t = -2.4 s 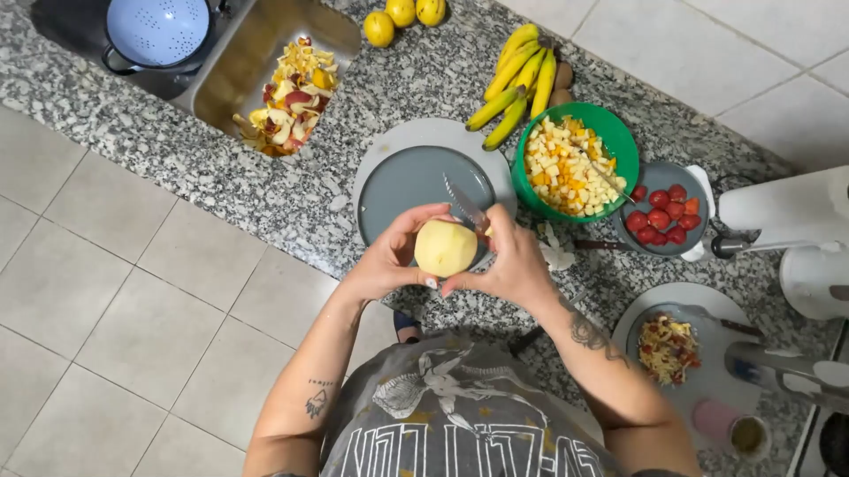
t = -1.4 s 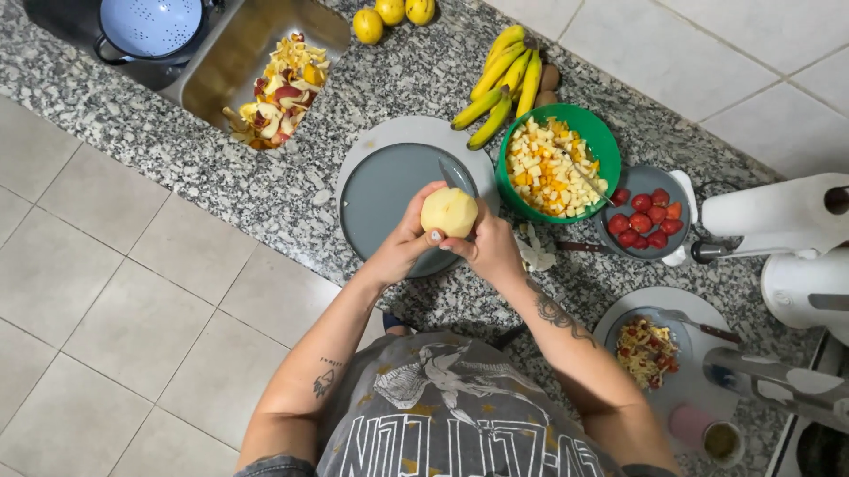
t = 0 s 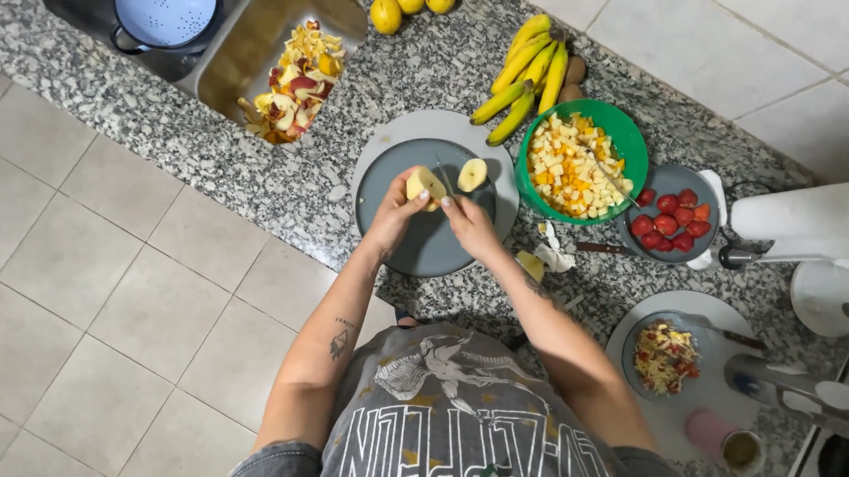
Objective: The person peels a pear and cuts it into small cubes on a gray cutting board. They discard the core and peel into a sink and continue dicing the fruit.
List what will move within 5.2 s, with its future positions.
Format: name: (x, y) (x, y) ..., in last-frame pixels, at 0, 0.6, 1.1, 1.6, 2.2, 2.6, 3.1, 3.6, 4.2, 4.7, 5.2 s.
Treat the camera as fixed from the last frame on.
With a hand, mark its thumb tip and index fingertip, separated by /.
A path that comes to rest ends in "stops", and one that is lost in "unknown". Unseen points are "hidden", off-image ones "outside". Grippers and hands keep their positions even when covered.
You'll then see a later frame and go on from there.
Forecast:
small serrated knife: (447, 183) (447, 191) (437, 181) (419, 189) (422, 195) (433, 182) (436, 177) (423, 178) (415, 192) (437, 176) (430, 181)
peeled pear: (424, 188) (430, 221) (430, 204) (420, 192) (407, 197) (415, 207) (428, 208) (424, 189) (414, 186) (423, 205) (427, 197)
round pear slice with dimple: (472, 174) hidden hidden hidden (412, 206) stops
pear wedge: hidden hidden hidden hidden (428, 185) (420, 165) stops
squarish pear slice: hidden hidden hidden hidden hidden hidden hidden hidden (439, 184) (471, 189) (471, 189)
left hand: (424, 194)/(417, 168) (425, 243)/(431, 188) (426, 221)/(424, 173) (417, 206)/(413, 167) (405, 207)/(401, 173) (407, 232)/(410, 176) (410, 219)/(422, 176) (418, 203)/(414, 166) (415, 199)/(411, 168) (407, 218)/(422, 180) (415, 211)/(421, 174)
right hand: (444, 197)/(445, 219) (422, 260)/(451, 217) (423, 228)/(445, 200) (425, 212)/(434, 207) (419, 204)/(424, 228) (408, 236)/(440, 212) (413, 246)/(444, 207) (420, 209)/(436, 196) (421, 197)/(424, 230) (406, 240)/(439, 203) (413, 212)/(431, 198)

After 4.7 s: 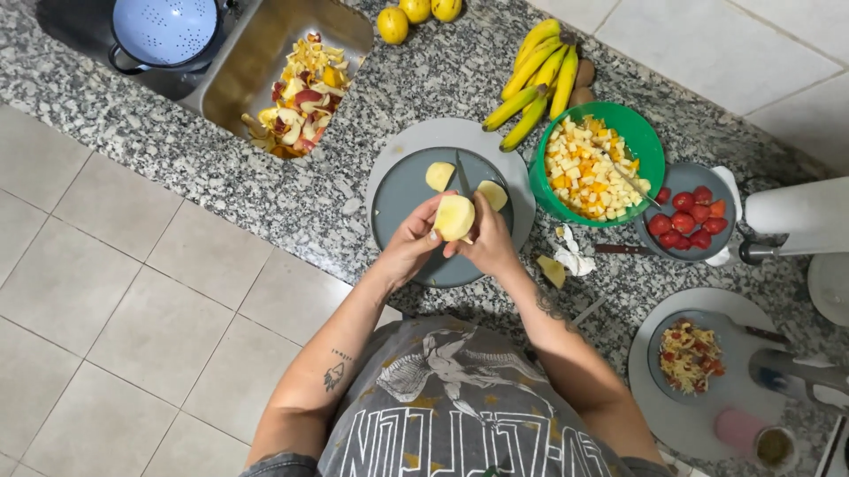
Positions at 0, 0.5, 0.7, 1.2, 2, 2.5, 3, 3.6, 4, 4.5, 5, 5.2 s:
small serrated knife: (466, 187) (459, 192) (451, 192) (439, 216) (527, 211) (503, 223) (497, 227) (538, 228) (521, 222) (467, 206) (460, 204) (455, 202)
peeled pear: (454, 217) (457, 208) (453, 203) (428, 203) (402, 221) (402, 211) (397, 202) (417, 128) (431, 127) stops
round pear slice with dimple: (467, 223) (467, 223) (467, 223) (467, 223) (467, 223) (474, 237) (456, 207) stops
narrow pear strip: hidden hidden hidden (447, 206) (415, 181) (415, 181) (415, 181) (415, 181) (417, 179) (428, 203) (453, 218) (453, 219)
left hand: (442, 232)/(451, 191) (448, 224)/(450, 186) (446, 219)/(444, 183) (436, 214)/(424, 192) (411, 241)/(405, 202) (471, 255)/(474, 216) (438, 234)/(437, 198) (432, 143)/(410, 117) (418, 184)/(431, 154) (435, 216)/(431, 190) (451, 221)/(451, 204) (450, 223)/(450, 208)
right hand: (439, 254)/(468, 213) (444, 224)/(458, 208) (451, 214)/(450, 216) (446, 209)/(444, 242) (503, 227)/(513, 224) (485, 252)/(495, 242) (481, 250)/(490, 245) (519, 244)/(524, 240) (516, 240)/(522, 239) (453, 233)/(463, 230) (454, 234)/(470, 237) (453, 235)/(467, 241)

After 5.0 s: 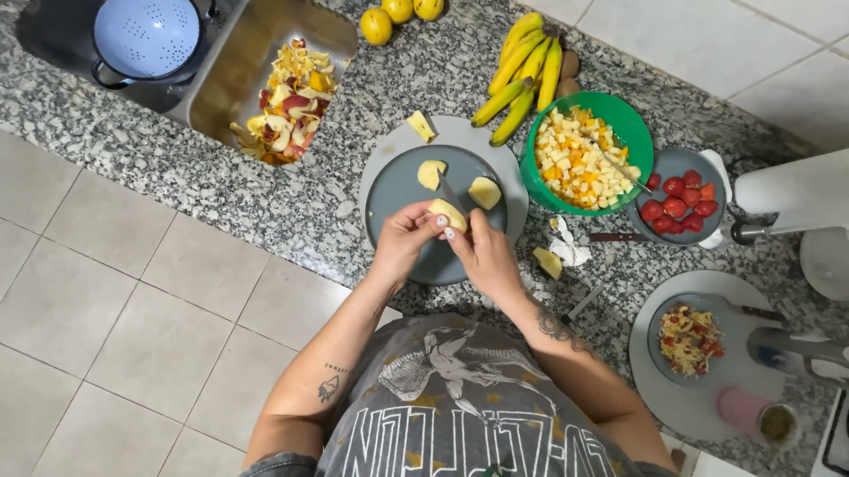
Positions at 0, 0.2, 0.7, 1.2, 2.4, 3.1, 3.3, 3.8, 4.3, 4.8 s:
small serrated knife: (454, 200) (450, 199) (436, 206) (421, 230) (410, 229) (430, 249) (457, 239) (456, 234) (435, 226) (433, 225)
narrow pear strip: (448, 215) (448, 216) (444, 214) (402, 230) (401, 223) (404, 223) (405, 224) (409, 229) hidden hidden
left hand: (446, 218)/(445, 200) (445, 219)/(444, 205) (440, 208)/(454, 195) (394, 218)/(398, 211) (409, 245)/(388, 211) (407, 241)/(394, 207) (418, 231)/(418, 208) (417, 219)/(423, 200) (427, 225)/(431, 214) (432, 231)/(436, 218)
right hand: (450, 231)/(466, 233) (449, 231)/(463, 237) (446, 227)/(452, 245) (430, 224)/(423, 252) (427, 256)/(414, 230) (461, 284)/(441, 257) (477, 269)/(463, 247) (476, 260)/(460, 242) (459, 251)/(442, 231) (455, 252)/(438, 228)

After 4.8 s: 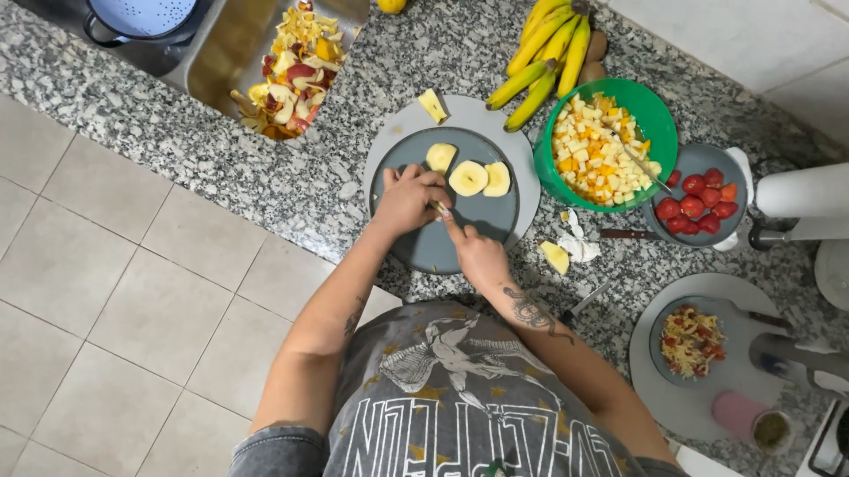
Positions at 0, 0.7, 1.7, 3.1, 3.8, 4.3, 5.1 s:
small serrated knife: (442, 212) (465, 220) (453, 215) (452, 217) (436, 215) (425, 213) (418, 212)
narrow pear strip: (439, 208) hidden hidden (414, 226) (410, 206) stops
left hand: (440, 218)/(446, 205) (432, 213)/(426, 198) (433, 219)/(428, 205) (407, 220)/(412, 196) (405, 220)/(397, 208) stops
right hand: (463, 242)/(447, 216) (481, 253)/(471, 227) (468, 247)/(457, 221) (469, 248)/(457, 223) (453, 247)/(439, 223) (442, 246)/(428, 221) (436, 246)/(422, 217)

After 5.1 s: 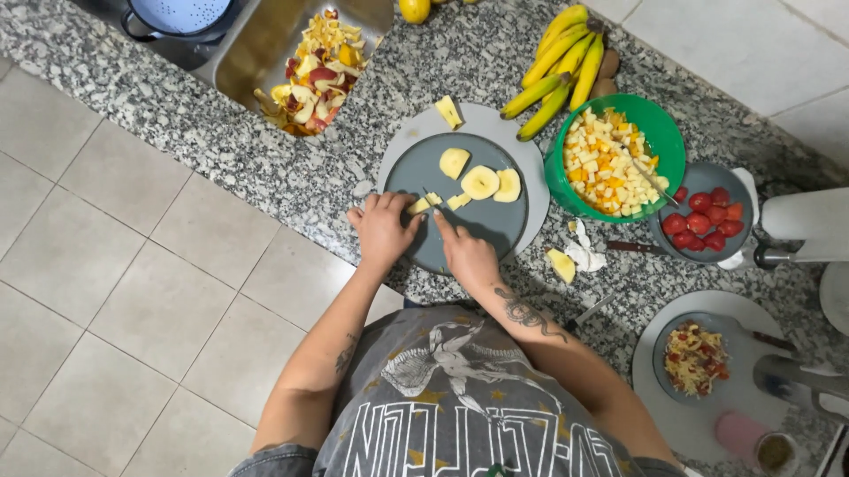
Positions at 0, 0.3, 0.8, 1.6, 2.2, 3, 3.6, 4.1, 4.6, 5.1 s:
small serrated knife: (434, 209) (431, 213) (426, 215) (431, 214) (510, 229) (537, 215) (491, 200) (483, 183) (471, 185) outside
round pear slice with dimple: (480, 183) (480, 183) (480, 183) (480, 183) (484, 182) (456, 229) (465, 229) (513, 210) stops
pear wedge: (454, 163) (454, 163) (454, 163) (454, 163) (454, 163) (454, 163) (450, 146) (458, 191) (458, 192) (427, 182)
narrow pear strip: (422, 204) (426, 201) (425, 202) (441, 193) (441, 193) (441, 193) (441, 193) hidden hidden hidden
left hand: (418, 219)/(411, 204) (417, 215)/(411, 205) (414, 219)/(407, 209) (408, 214)/(403, 202) (484, 203)/(481, 169) (464, 224)/(458, 183) (460, 160)/(459, 129) (467, 203)/(468, 176) (476, 202)/(467, 180) (408, 181)/(431, 165)
right hand: (449, 244)/(437, 214) (445, 244)/(434, 217) (442, 246)/(429, 220) (449, 245)/(436, 218) (520, 253)/(517, 234) (538, 233)/(530, 235) (465, 231)/(489, 219) (471, 208)/(491, 205) (479, 204)/(497, 210) outside

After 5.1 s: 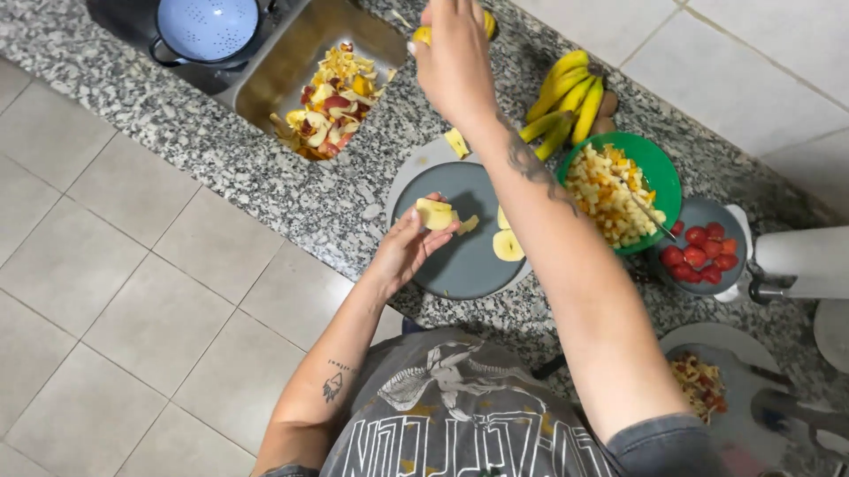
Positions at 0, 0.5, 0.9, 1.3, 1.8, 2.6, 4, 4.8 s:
small serrated knife: (414, 29) (460, 205) (493, 227) (482, 224) stops
pear wedge: (435, 213) (440, 227) (471, 236) (470, 235) (430, 220) (478, 240) (486, 230) (483, 228)
left hand: (418, 212)/(439, 198) (412, 218)/(431, 195) (455, 240)/(473, 208) (462, 240)/(475, 206) (427, 236)/(421, 195) (475, 259)/(482, 214) (486, 248)/(493, 209) (486, 247)/(492, 203)
right hand: (419, 41)/(426, 24) (454, 247)/(476, 223) (475, 257)/(501, 248) (484, 245)/(489, 248) unknown

